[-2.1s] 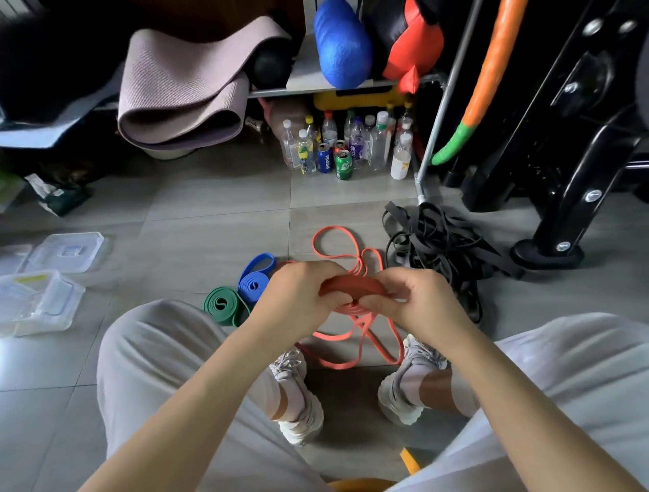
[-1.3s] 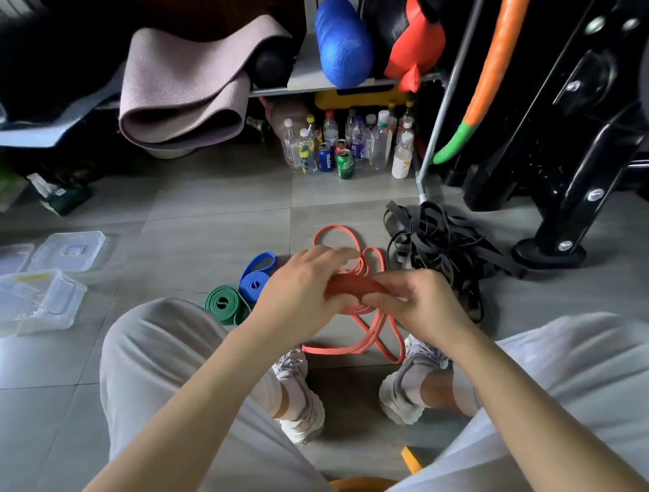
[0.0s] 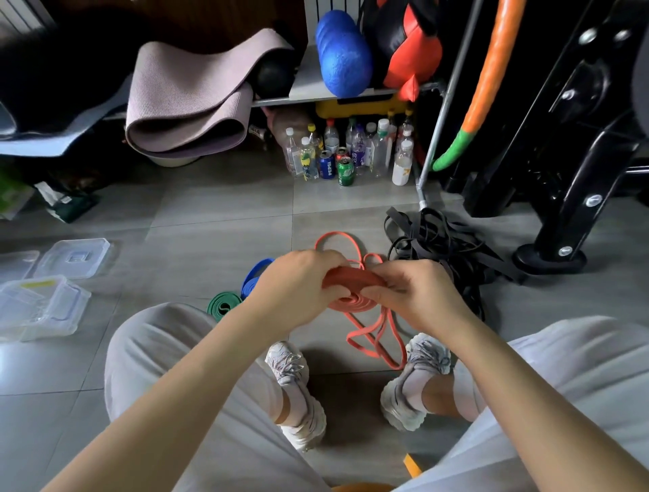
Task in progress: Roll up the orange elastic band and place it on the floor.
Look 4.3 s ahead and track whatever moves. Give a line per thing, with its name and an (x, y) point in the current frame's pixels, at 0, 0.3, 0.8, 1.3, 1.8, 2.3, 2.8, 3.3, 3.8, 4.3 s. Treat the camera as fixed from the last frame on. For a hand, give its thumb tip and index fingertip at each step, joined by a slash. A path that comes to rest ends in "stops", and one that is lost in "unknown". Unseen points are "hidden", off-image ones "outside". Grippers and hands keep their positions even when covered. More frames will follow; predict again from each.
orange elastic band: (353, 284) (356, 294) (359, 272) (356, 291) (362, 293) (358, 294) (355, 279) (359, 296) (366, 295) (357, 266)
left hand: (347, 286)/(349, 266) (356, 298)/(353, 282) (349, 279)/(343, 265) (356, 279)/(369, 256) (354, 287)/(355, 271) (345, 289)/(358, 257) (333, 280)/(333, 245) (357, 279)/(353, 253) (357, 285)/(371, 257) (333, 257)/(331, 234)
right hand: (359, 292)/(353, 273) (358, 301)/(351, 287) (382, 291)/(383, 273) (369, 293)/(361, 269) (370, 294)/(361, 278) (370, 295)/(366, 271) (384, 280)/(385, 264) (371, 298)/(367, 280) (370, 292)/(369, 269) (383, 287)/(383, 274)

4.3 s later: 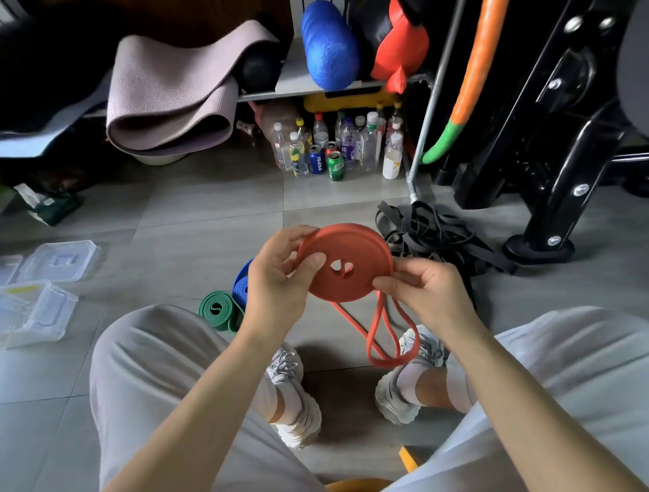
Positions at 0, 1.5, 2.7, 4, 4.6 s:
orange elastic band: (345, 263) (350, 285) (340, 261) (303, 296) (311, 285)
left hand: (320, 255)/(317, 231) (343, 272)/(335, 244) (318, 251)/(318, 226) (285, 285)/(290, 281) (295, 273)/(299, 270)
right hand: (372, 283)/(372, 270) (376, 285)/(374, 266) (387, 243)/(379, 231) (315, 283)/(317, 279) (324, 278)/(326, 274)

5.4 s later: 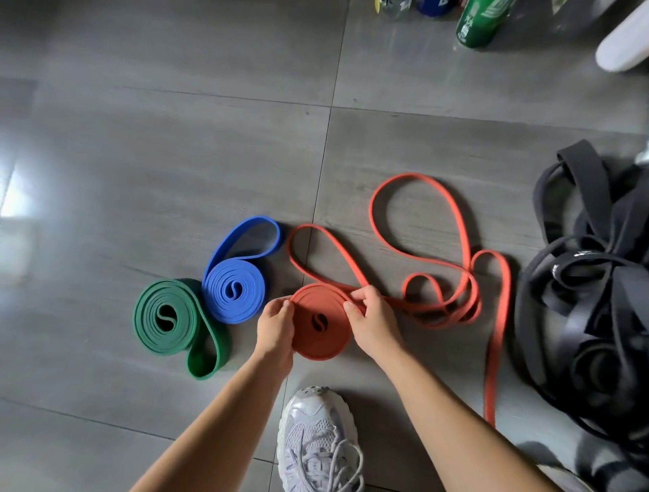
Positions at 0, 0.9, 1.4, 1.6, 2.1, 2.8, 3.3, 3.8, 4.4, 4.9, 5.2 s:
orange elastic band: (319, 322) (337, 301) (343, 302) (344, 302) (351, 394) hidden hidden hidden hidden hidden hidden
orange elastic band: (456, 279) (456, 279) (445, 270) (438, 275) (478, 279) (581, 296) (446, 342) (452, 361) (439, 382) (431, 406) (436, 410)
left hand: (290, 305)/(301, 300) (355, 327)/(317, 270) (352, 328)/(318, 264) (353, 323)/(320, 263) (359, 380)/(333, 316) unknown
right hand: (347, 302)/(351, 297) (372, 291)/(373, 287) (412, 300)/(427, 283) (437, 300)/(447, 296) outside unknown

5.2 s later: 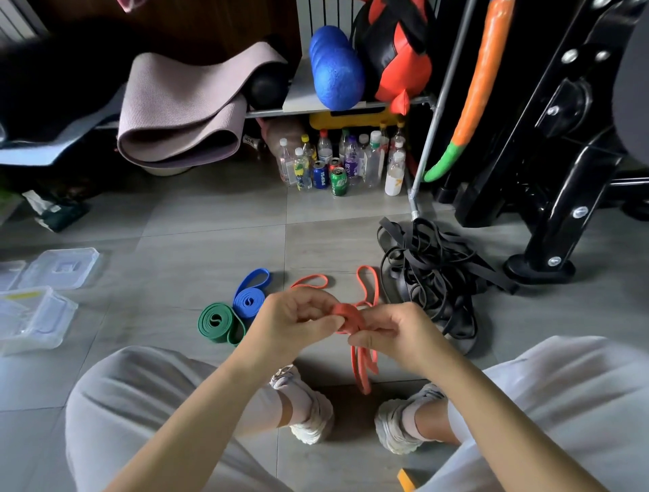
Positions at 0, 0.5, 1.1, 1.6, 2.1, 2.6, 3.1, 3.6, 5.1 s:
orange elastic band: (349, 320) (345, 322) (349, 303) (353, 305) (354, 309) (360, 291) (358, 311) (362, 280) (333, 273)
left hand: (341, 321)/(343, 313) (350, 328)/(353, 317) (350, 312)/(355, 299) (341, 304)/(347, 295) (352, 312)/(355, 289) (350, 290)/(351, 280) (365, 306)/(370, 293) (357, 281)/(363, 272) (327, 272)/(334, 263)
right hand: (345, 341)/(342, 331) (344, 330)/(340, 324) (353, 312)/(346, 303) (347, 321)/(346, 311) (351, 318)/(352, 313) (363, 314)/(361, 306) (356, 316)/(358, 318) (369, 299)/(372, 285) (344, 300)/(343, 270)

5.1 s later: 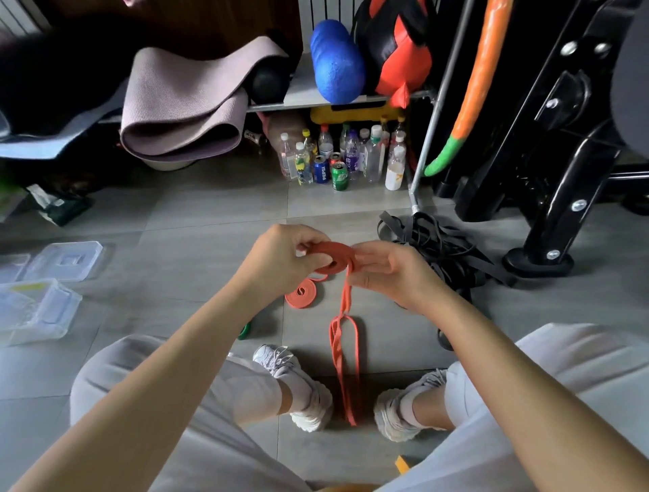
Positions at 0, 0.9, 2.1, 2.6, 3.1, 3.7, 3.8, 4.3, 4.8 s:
orange elastic band: (332, 259) (344, 265) (349, 257) (348, 261) (346, 254) (338, 266) (336, 262) (340, 286) (335, 268)
left hand: (326, 258)/(333, 249) (335, 267)/(340, 252) (335, 257)/(337, 240) (336, 257)/(345, 245) (332, 256)/(332, 243) (323, 263)/(328, 250) (320, 260)/(325, 248) (332, 283)/(344, 250) (320, 268)/(324, 245)
right hand: (342, 284)/(341, 256) (352, 264)/(350, 259) (362, 270)/(359, 262) (356, 277)/(354, 262) (358, 266)/(356, 254) (351, 281)/(349, 267) (352, 277)/(352, 263) (344, 291)/(339, 282) (350, 289)/(349, 272)

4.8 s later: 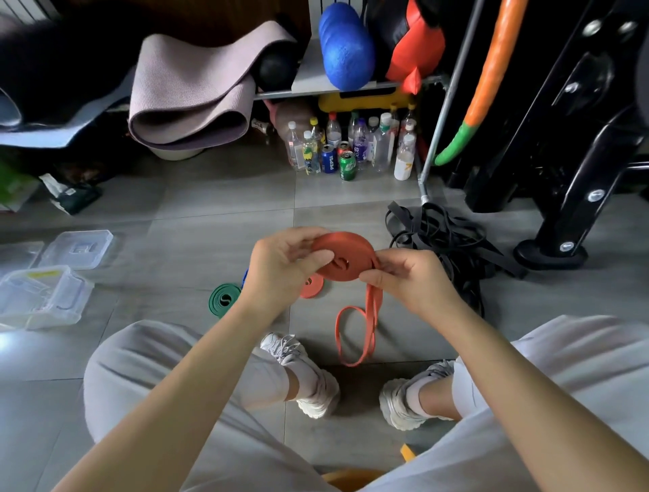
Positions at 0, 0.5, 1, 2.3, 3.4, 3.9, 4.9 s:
orange elastic band: (344, 256) (341, 257) (340, 280) (327, 272) (330, 269) (329, 276) (335, 278)
left hand: (328, 256)/(333, 232) (327, 260)/(324, 247) (333, 275)/(340, 267) (319, 269)/(325, 258) (317, 266)/(325, 255) (319, 276)/(324, 260) (326, 276)/(329, 252)
right hand: (358, 277)/(357, 260) (357, 271)/(354, 257) (347, 289)/(342, 278) (341, 289)/(337, 267) (341, 281)/(337, 269) (344, 282)/(339, 271) (349, 284)/(341, 267)

